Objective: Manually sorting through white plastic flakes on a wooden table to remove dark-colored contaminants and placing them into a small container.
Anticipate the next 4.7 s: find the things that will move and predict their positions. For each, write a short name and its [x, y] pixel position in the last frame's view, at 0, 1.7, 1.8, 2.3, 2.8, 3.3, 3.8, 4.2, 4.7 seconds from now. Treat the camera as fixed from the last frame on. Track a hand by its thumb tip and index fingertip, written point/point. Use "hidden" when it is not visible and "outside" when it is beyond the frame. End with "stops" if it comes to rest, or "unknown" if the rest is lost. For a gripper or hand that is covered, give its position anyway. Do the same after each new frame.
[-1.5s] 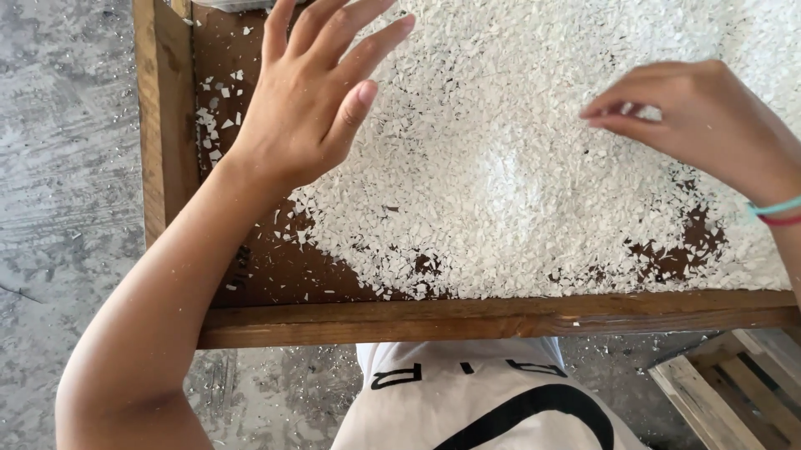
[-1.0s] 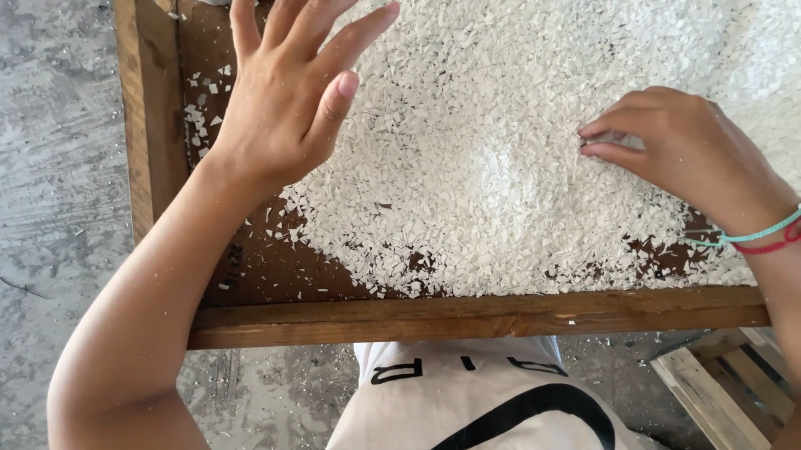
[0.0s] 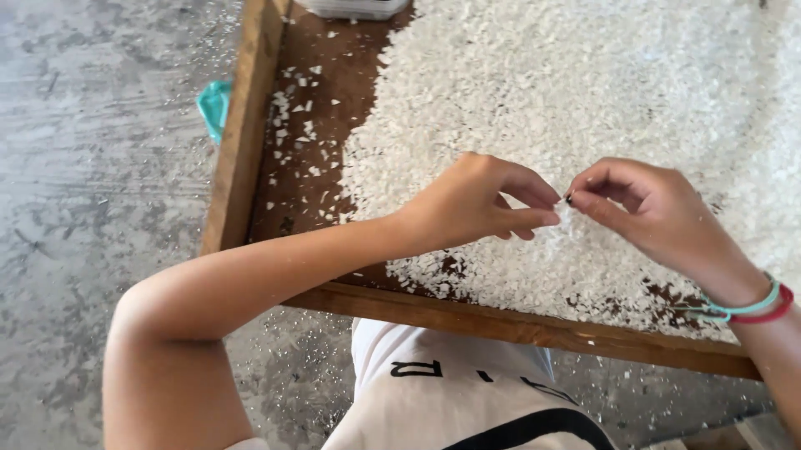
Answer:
left hand: [554, 222]/[555, 214] [386, 7]/[394, 22] [472, 72]/[500, 72] [597, 121]/[629, 91] [675, 149]/[706, 115] [628, 70]/[652, 22] [538, 19]/outside [684, 136]/[707, 98] [490, 88]/[501, 36]
right hand: [574, 201]/[568, 203] [748, 131]/[752, 142] [745, 140]/[753, 124] [774, 144]/[784, 113] [771, 154]/[782, 118] [766, 161]/[779, 121] [759, 164]/[769, 127] [744, 159]/[747, 132] [594, 241]/[525, 199]

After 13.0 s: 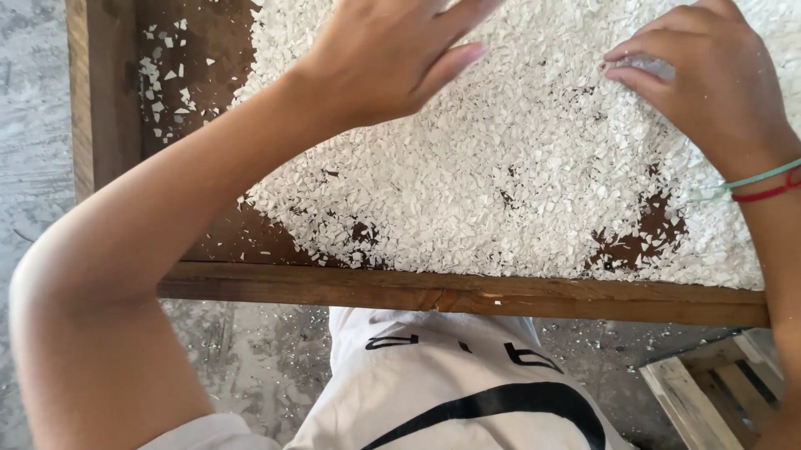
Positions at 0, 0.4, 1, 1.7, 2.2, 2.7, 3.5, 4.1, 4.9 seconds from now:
small white flake with dark speck: hidden hidden [599, 65] [608, 54] [661, 35] [636, 45] hidden hidden hidden
right hand: [606, 78]/[612, 63] [603, 77]/[610, 60] [604, 78]/[606, 61] [613, 65]/[620, 53] [670, 37]/[658, 34] [647, 36]/[629, 51] outside outside outside

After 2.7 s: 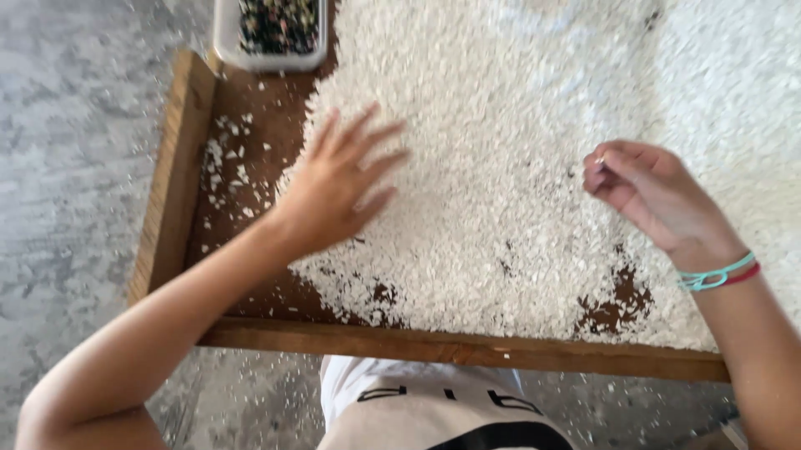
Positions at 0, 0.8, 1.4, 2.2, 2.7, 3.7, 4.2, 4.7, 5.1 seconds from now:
left hand: [394, 190]/[408, 152] [389, 247]/[415, 213] [357, 217]/[386, 213] [370, 233]/[387, 240] [376, 230]/[383, 227] [372, 235]/[371, 235] [371, 233]/[366, 234] [370, 233]/[368, 230] [371, 227]/[370, 225]
right hand: [607, 158]/[595, 166] [624, 92]/[618, 93] outside [482, 13]/outside [379, 54]/[375, 53] [351, 44]/[344, 37] [349, 43]/[351, 38] [352, 46]/[357, 41] [351, 4]/[369, 16]

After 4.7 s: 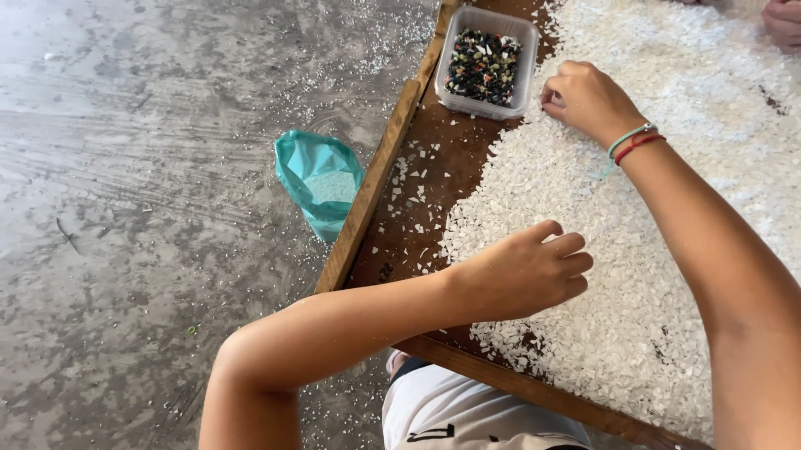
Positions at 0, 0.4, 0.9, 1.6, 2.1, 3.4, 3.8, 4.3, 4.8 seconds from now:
left hand: [567, 285]/[564, 281] [566, 279]/[563, 276] [562, 277]/[561, 272] [560, 275]/[557, 266] [506, 211]/[544, 208] [549, 186]/[544, 141] [551, 189]/[546, 143] [561, 194]/[551, 152] [554, 194]/[549, 154]
right hand: [544, 108]/[549, 105] [567, 76]/[574, 88] [571, 65]/[577, 76] [561, 77]/[565, 77] [538, 73]/[524, 63] [538, 296]/[509, 219] [628, 200]/[639, 151] [634, 229]/[633, 174] [619, 226]/[608, 170]

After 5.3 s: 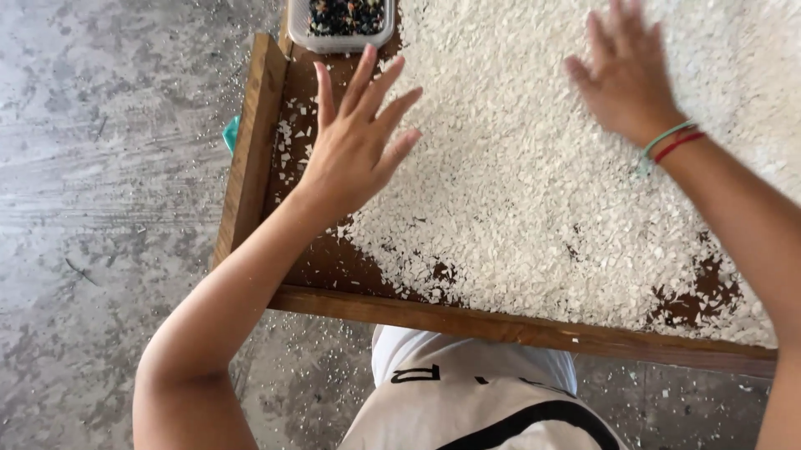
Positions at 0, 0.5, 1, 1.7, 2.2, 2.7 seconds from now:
left hand: [422, 132]/[420, 88] [423, 138]/[420, 93] [434, 149]/[437, 106] [458, 170]/[462, 141] [430, 142]/[433, 105] [427, 143]/[429, 102]
right hand: [562, 57]/[592, 10] [505, 65]/[526, 15] [457, 97]/[464, 45] unknown

